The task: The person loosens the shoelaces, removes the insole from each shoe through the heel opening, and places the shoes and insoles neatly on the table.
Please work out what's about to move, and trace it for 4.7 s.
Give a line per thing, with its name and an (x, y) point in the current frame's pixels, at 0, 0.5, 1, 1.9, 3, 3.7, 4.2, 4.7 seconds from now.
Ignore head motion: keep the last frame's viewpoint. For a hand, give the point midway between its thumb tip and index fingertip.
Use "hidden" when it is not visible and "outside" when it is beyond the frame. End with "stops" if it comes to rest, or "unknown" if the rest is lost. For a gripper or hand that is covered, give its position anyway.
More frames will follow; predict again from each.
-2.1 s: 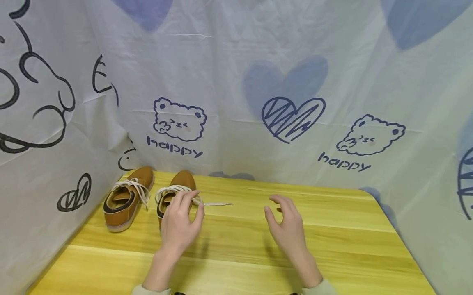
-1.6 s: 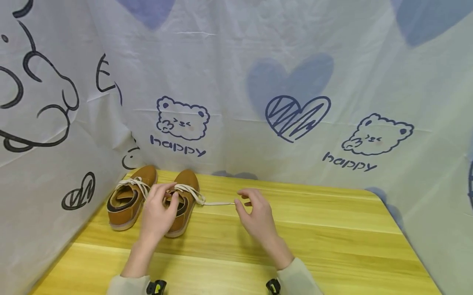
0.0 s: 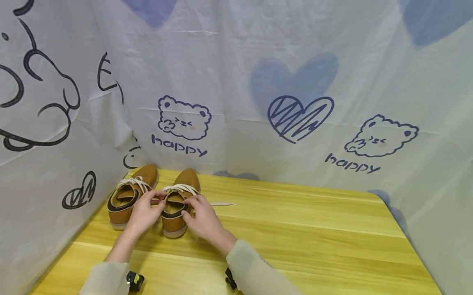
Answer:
brown shoe with white laces: (179, 203) (181, 205) (188, 208) (214, 215) (239, 221) (240, 232) (241, 242) (240, 246)
left hand: (167, 195) (170, 197) (177, 202) (208, 212) (240, 226) (227, 214) (231, 229) (232, 237)
right hand: (184, 203) (186, 205) (193, 208) (225, 211) (250, 218) (253, 223) (256, 231) (258, 235)

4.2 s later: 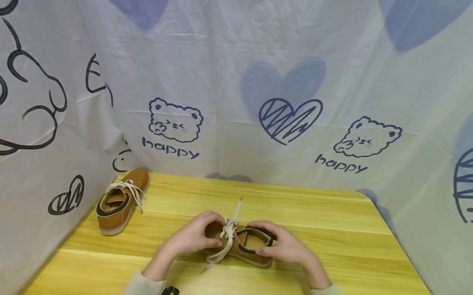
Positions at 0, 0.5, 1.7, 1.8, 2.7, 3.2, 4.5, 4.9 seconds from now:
right hand: (249, 232) (251, 236) (232, 216) (230, 218) (230, 226) (232, 219) (231, 227) (231, 229)

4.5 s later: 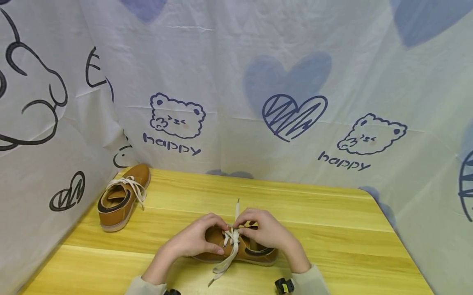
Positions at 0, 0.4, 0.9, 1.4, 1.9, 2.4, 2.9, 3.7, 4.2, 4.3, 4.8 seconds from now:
right hand: (234, 225) (234, 227) (234, 229) (235, 227) (237, 222) (239, 219) (240, 216) (245, 210) (250, 205) (250, 205) (253, 203)

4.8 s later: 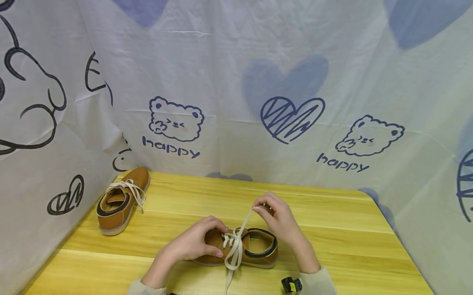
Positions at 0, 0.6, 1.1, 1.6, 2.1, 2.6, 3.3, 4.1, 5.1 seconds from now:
right hand: (252, 205) (257, 202) (261, 199) (265, 198) (272, 195) (277, 193) (285, 191) (294, 190) (305, 189)

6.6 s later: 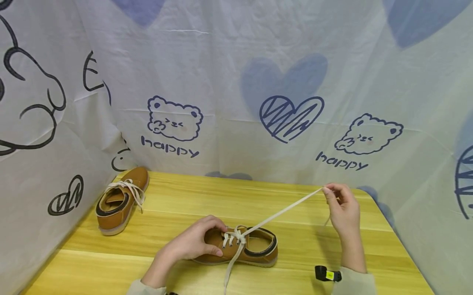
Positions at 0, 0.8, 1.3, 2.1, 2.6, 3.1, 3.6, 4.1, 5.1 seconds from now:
right hand: (320, 186) (330, 186) (333, 186) (342, 185) (328, 186) (300, 198) (288, 217) (285, 211) (239, 228)

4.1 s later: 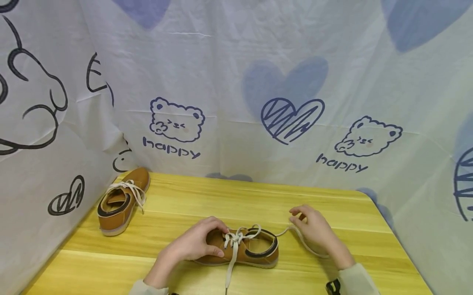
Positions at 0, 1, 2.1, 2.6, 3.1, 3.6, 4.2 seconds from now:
right hand: (285, 212) (241, 228) (235, 244) (238, 254) (241, 228) stops

